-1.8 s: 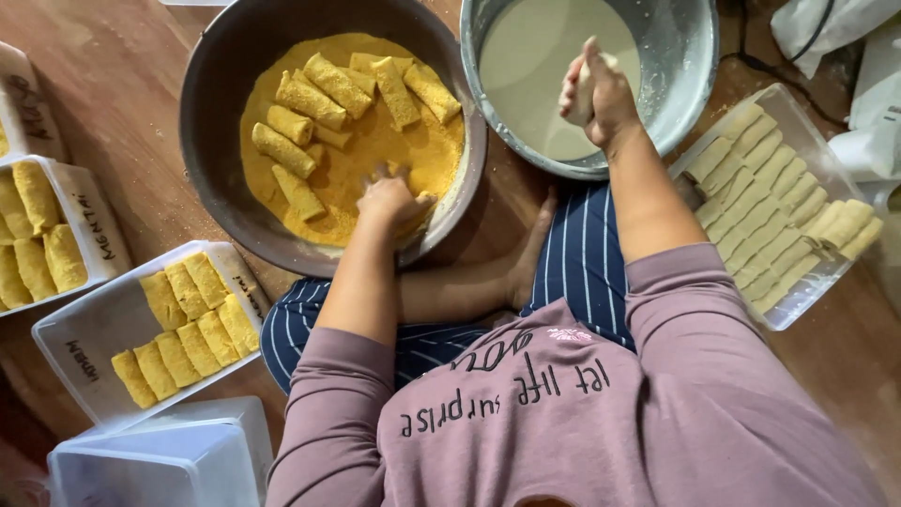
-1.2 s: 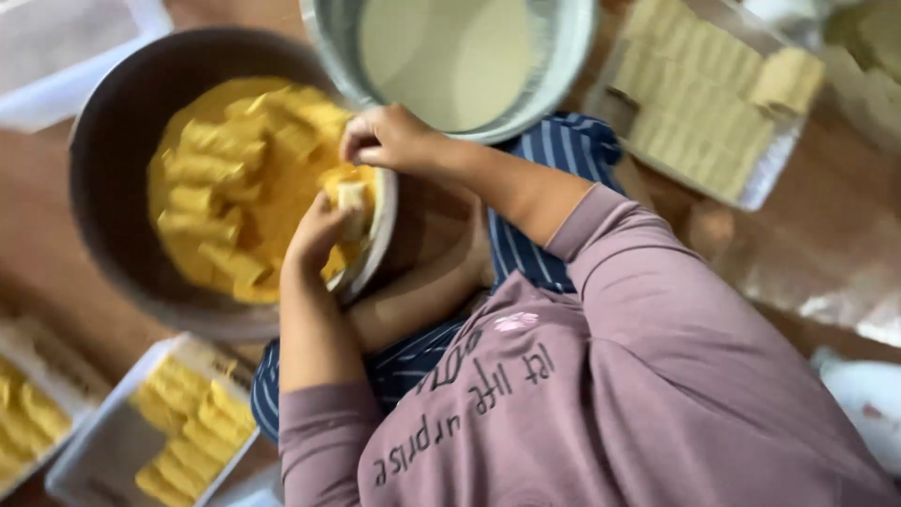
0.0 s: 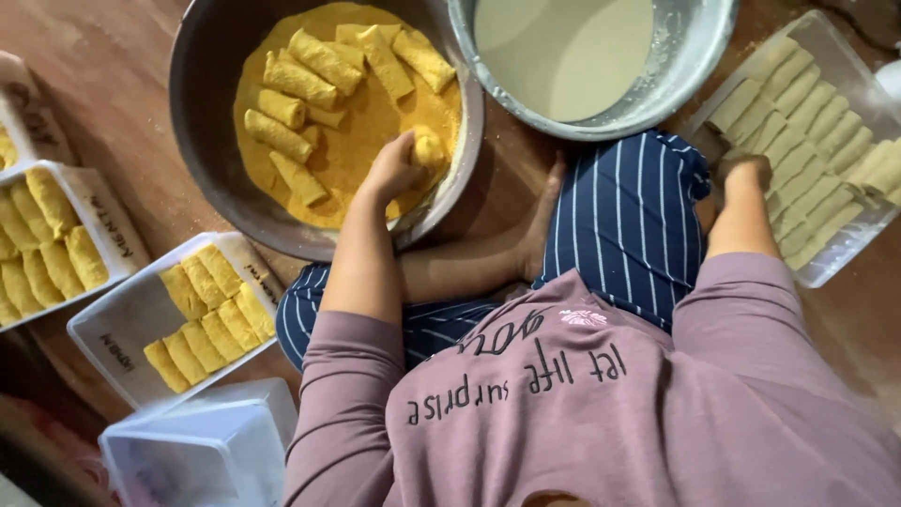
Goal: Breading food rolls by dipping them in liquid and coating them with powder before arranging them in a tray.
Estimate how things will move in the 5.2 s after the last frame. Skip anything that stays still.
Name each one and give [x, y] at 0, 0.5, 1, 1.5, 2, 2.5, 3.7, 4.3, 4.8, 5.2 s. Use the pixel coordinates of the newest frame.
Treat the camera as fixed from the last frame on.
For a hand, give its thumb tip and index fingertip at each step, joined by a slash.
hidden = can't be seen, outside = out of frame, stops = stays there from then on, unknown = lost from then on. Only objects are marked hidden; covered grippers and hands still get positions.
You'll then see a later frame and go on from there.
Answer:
food roll: [427, 148] [375, 179] [331, 206] stops
food roll: hidden [776, 100] [582, 35] [571, 28] [505, 33] [420, 157] [432, 150] [415, 189] [406, 176] [399, 204]
food roll: hidden hidden hidden hidden hidden hidden hidden [744, 40] [569, 43] [561, 28]
left hand: [421, 177]/[420, 145] [364, 206]/[353, 209] [409, 156]/[400, 120] [408, 171]/[394, 147] [375, 165]/[368, 155] [426, 178]/[420, 154] [427, 172]/[431, 159] [416, 198]/[417, 186] [413, 167]/[412, 160] [389, 160]/[364, 145]
right hand: [734, 153]/[738, 160] [782, 88]/[798, 85] [588, 49]/[591, 32] outside/[555, 9] [498, 80]/[489, 1] [516, 99]/[504, 89] [755, 177]/[765, 175] [747, 36]/[759, 24] [567, 50]/[575, 41] [552, 25]/[544, 30]

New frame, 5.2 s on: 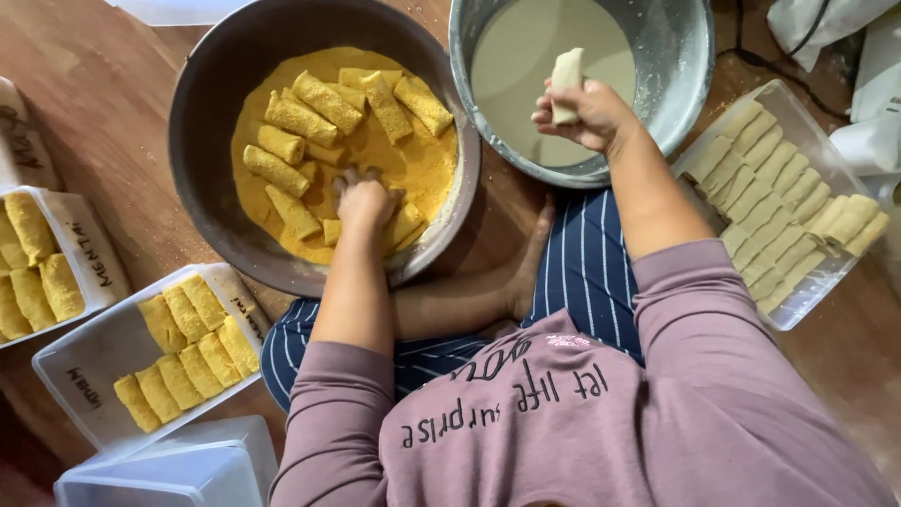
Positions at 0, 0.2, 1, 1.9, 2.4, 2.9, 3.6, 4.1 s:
food roll: [566, 85] [573, 91] [394, 172] [425, 177] [419, 179] [421, 170] [403, 123] [403, 123]
left hand: [400, 192]/[375, 176] [387, 195]/[368, 187] [422, 190]/[400, 181] [436, 201]/[405, 161] [409, 166]/[384, 168] [426, 191]/[408, 162] [383, 147]/[372, 131] [429, 199]/[412, 178]
right hand: [559, 82]/[551, 85] [567, 59]/[554, 80] [680, 99]/[677, 94] [747, 142]/[734, 135] [749, 148]/[748, 153] [763, 145]/[753, 133] [591, 102]/[595, 89] [594, 59]/[575, 68]

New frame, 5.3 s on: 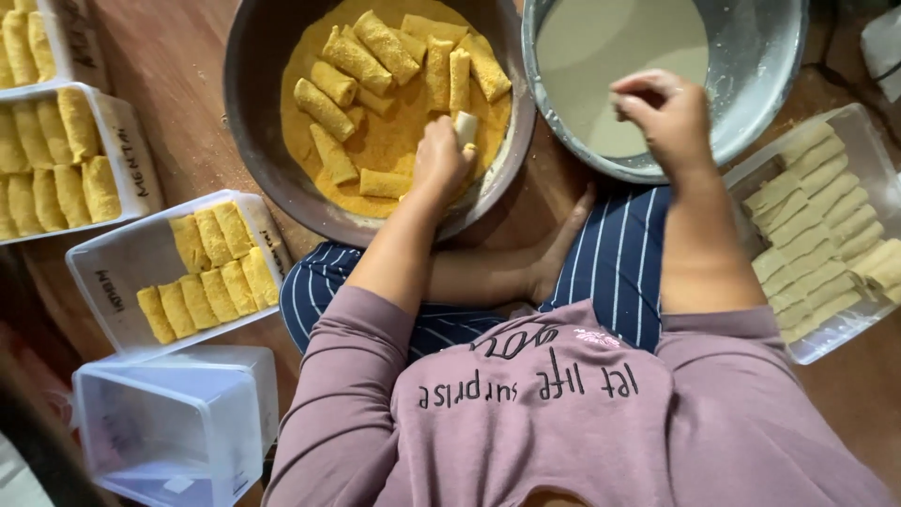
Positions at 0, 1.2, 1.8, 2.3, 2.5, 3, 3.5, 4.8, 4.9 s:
food roll: [450, 195] [450, 195] [450, 195] [450, 195] [451, 189] [428, 168] [251, 189] [155, 262] [155, 262]
food roll: [465, 131] [487, 145] [476, 138] stops
left hand: [476, 155]/[464, 138] [509, 146]/[492, 149] [447, 120]/[454, 118] [445, 155]/[431, 150] [447, 206]/[442, 180] [436, 179]/[431, 168] [262, 215]/[249, 185] [267, 137]/[267, 147] [303, 116]/[293, 126]
right hand: [617, 101]/[615, 88] [666, 78]/[665, 71] [657, 80]/[656, 74] [645, 83]/[646, 76] [640, 83]/[642, 77] [634, 91]/[634, 84] [611, 93]/[610, 85] [616, 95]/[617, 87] [625, 97]/[626, 89]

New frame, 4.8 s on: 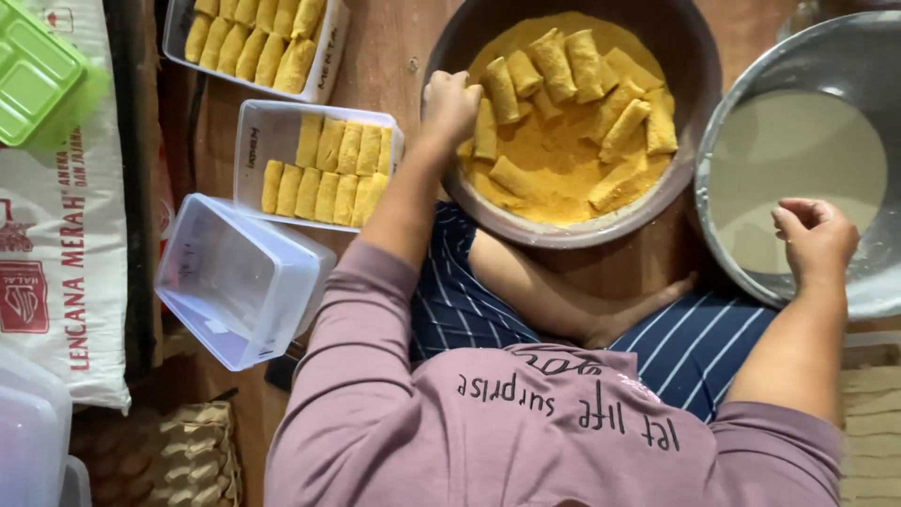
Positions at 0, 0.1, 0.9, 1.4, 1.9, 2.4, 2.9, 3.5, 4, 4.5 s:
food roll: [484, 130] [476, 126] [412, 97] [291, 122] [293, 127] [301, 140] stops
food roll: hidden hidden [484, 127] [484, 127] [484, 127] [496, 123] [505, 128] [287, 127] [281, 125] [286, 132]
left hand: [469, 93]/[461, 100] [502, 91]/[487, 95] [402, 108]/[390, 59] [285, 130]/[269, 115] [293, 131]/[282, 125] [507, 138]/[491, 120] [504, 142]/[493, 107] [279, 136]/[257, 120] [278, 137]/[263, 120] [281, 161]/[265, 146]
right hand: [780, 215]/[785, 208] [789, 221]/[794, 214] [776, 215]/[779, 208] [764, 216]/[771, 209] [760, 212]/[765, 206] [793, 225]/[796, 218] [782, 220]/[784, 213] [771, 213]/[773, 208] [761, 218]/[764, 212] [764, 218]/[769, 212]

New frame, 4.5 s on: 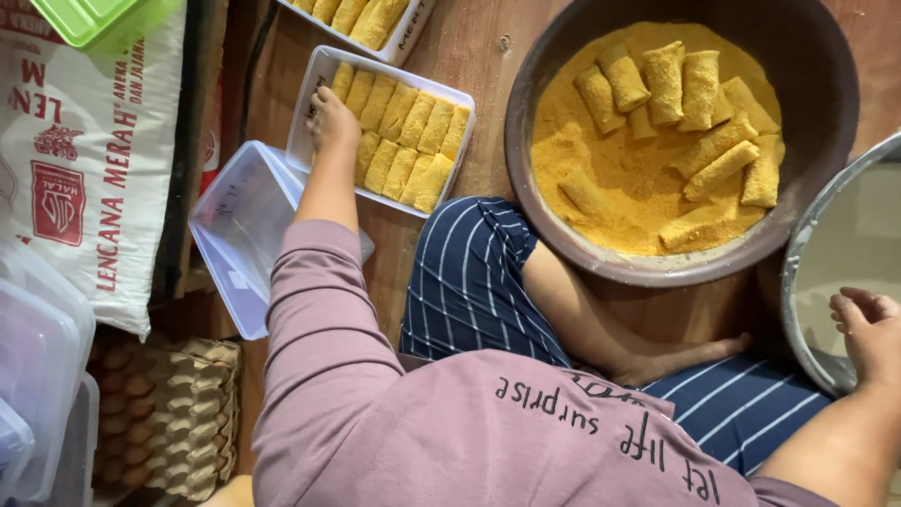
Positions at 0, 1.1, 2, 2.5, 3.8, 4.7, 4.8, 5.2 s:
food roll: [584, 193] [584, 193] [618, 197] [635, 155] [410, 178] stops
food roll: [598, 99] [598, 99] [598, 99] [598, 99] [598, 99] [641, 110] [603, 80] [392, 126]
left hand: [337, 116]/[324, 96] [333, 113]/[331, 114] [636, 205]/[639, 180] [623, 169]/[649, 131] [584, 99]/[587, 99] [624, 123]/[640, 75] [589, 104]/[580, 48] [391, 137]/[382, 115]
right hand: [839, 300]/[845, 294] [851, 309]/[856, 304] [871, 308]/[872, 299] [847, 291]/[848, 283] [845, 302]/[845, 293] [835, 295]/[834, 288] [832, 290]/[832, 283] [826, 289]/[826, 285]

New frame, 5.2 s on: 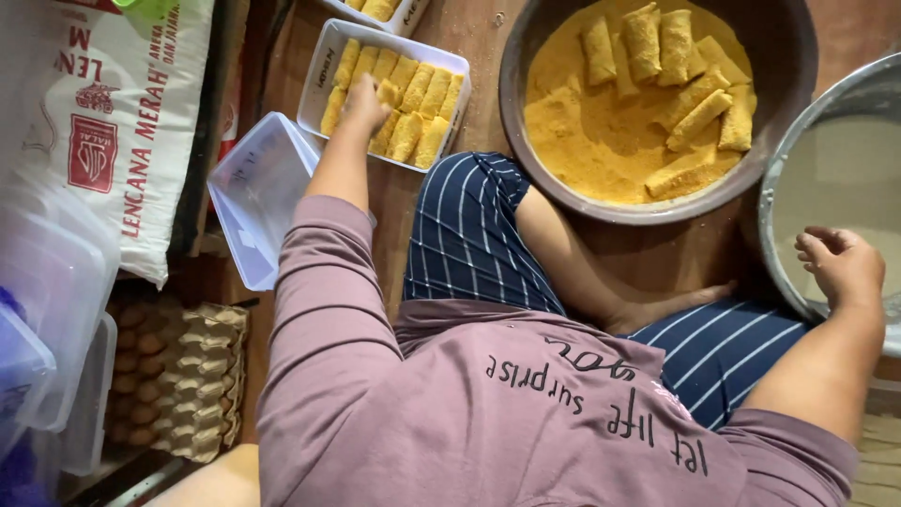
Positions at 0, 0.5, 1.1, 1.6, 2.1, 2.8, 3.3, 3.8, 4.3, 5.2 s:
food roll: [386, 96] [388, 124] [389, 129] [389, 129] hidden hidden hidden hidden hidden hidden
food roll: [598, 49] [598, 49] [598, 49] [605, 45] [361, 98] [361, 127] [361, 127] hidden hidden hidden
food roll: [642, 42] [642, 42] [642, 42] [642, 42] [642, 42] [642, 42] [672, 71] [373, 48] [350, 121] [350, 130]
food roll: [624, 70] [624, 70] [624, 70] [624, 70] [624, 70] [624, 70] [624, 70] [624, 70] [624, 70] [643, 69]
left hand: [385, 109]/[376, 88] [393, 129]/[389, 131] [586, 58]/[583, 57] [613, 70]/[604, 23] [360, 110]/[352, 86] [551, 48]/[549, 45] [662, 83]/[666, 45] [369, 67]/[362, 35] [350, 124]/[351, 125] [646, 81]/[645, 63]
right hand: [806, 239]/[807, 236] [811, 235]/[812, 230] [827, 256]/[828, 249] [825, 250]/[824, 243] [798, 243]/[798, 240] [813, 250]/[812, 245] [823, 252]/[820, 246] [796, 246]/[796, 244] [793, 250]/[794, 248] [828, 254]/[827, 247]

